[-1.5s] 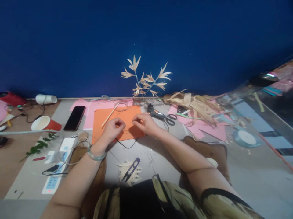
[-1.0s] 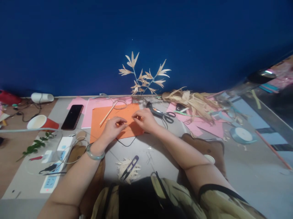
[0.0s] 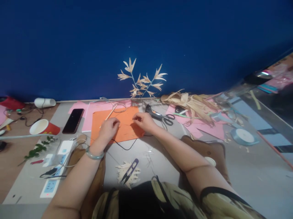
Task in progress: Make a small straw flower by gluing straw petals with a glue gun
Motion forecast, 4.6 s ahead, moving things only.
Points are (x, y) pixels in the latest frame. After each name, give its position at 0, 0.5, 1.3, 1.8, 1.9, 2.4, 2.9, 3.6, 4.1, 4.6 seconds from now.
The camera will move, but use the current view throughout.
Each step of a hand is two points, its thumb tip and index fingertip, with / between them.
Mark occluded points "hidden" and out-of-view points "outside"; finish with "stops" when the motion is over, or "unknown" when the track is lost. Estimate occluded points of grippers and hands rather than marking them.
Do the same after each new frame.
small straw flower piece on a thin stem: (133, 122) (129, 124) (127, 123) (127, 124) (128, 122) (126, 123) (126, 125) (127, 128) (128, 130) (127, 126)
left hand: (118, 123)/(120, 124) (125, 125)/(126, 126) (123, 121)/(123, 123) (126, 124)/(124, 126) (127, 126)/(125, 127) (126, 123)/(126, 122) (127, 125)/(126, 125) (130, 128)/(126, 129) (128, 130)/(128, 131) (128, 127)/(126, 129)
right hand: (136, 120)/(133, 120) (131, 123)/(129, 123) (129, 123)/(130, 126) (130, 121)/(130, 124) (130, 120)/(131, 122) (130, 124)/(130, 127) (129, 124)/(127, 126) (128, 127)/(130, 129) (127, 128)/(130, 130) (127, 125)/(129, 126)

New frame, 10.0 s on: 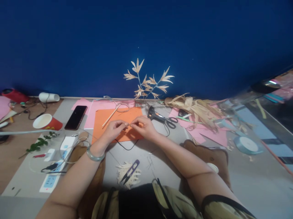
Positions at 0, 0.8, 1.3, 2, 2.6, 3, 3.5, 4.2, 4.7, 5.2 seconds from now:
small straw flower piece on a thin stem: (129, 126) (128, 130) (135, 128) (132, 122) (130, 124) (129, 126) (131, 127) (130, 126) (129, 126) (131, 125)
left hand: (129, 124)/(129, 127) (130, 127)/(128, 129) (117, 123)/(118, 125) (130, 126)/(128, 127) (128, 123)/(128, 123) (130, 125)/(130, 126) (132, 129)/(131, 130) (131, 127)/(130, 125) (129, 126)/(128, 122) (130, 126)/(127, 125)
right hand: (130, 125)/(132, 127) (130, 126)/(131, 128) (138, 129)/(138, 131) (134, 120)/(135, 122) (133, 124)/(132, 126) (131, 126)/(129, 127) (131, 126)/(131, 128) (132, 128)/(130, 129) (131, 128)/(133, 124) (137, 119)/(138, 122)

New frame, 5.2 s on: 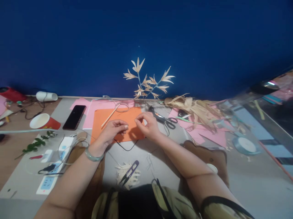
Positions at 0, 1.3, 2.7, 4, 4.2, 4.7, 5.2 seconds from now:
right hand: (136, 120)/(138, 122) (130, 125)/(133, 127) (131, 126)/(130, 126) (131, 127)/(132, 128) (131, 127)/(132, 129) (131, 126)/(132, 127) (132, 125)/(132, 125)

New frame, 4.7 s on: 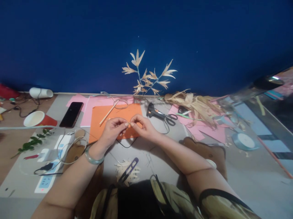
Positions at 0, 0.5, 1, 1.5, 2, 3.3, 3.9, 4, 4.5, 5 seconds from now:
small straw flower piece on a thin stem: (130, 125) (129, 124) (129, 125) (129, 126) (129, 124) (136, 117) (133, 120) (133, 120) (133, 120) (129, 124)
left hand: (129, 123)/(127, 124) (129, 123)/(126, 125) (129, 124)/(127, 126) (129, 125)/(127, 127) (130, 123)/(127, 126) (123, 118)/(125, 120) (126, 119)/(124, 121) (122, 117)/(121, 119) (129, 123)/(128, 124) (126, 120)/(126, 120)
right hand: (130, 123)/(131, 125) (131, 123)/(131, 123) (129, 124)/(130, 125) (129, 125)/(131, 126) (130, 125)/(130, 126) (136, 115)/(138, 117) (133, 119)/(134, 120) (133, 119)/(134, 120) (134, 118)/(135, 120) (131, 125)/(131, 127)

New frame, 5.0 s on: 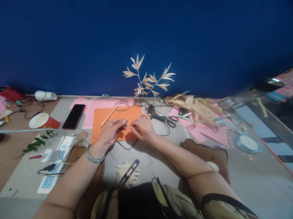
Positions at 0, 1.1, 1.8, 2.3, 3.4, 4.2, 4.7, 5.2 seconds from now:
left hand: (127, 121)/(127, 122) (132, 129)/(130, 130) (132, 130)/(130, 132) (130, 125)/(128, 127) stops

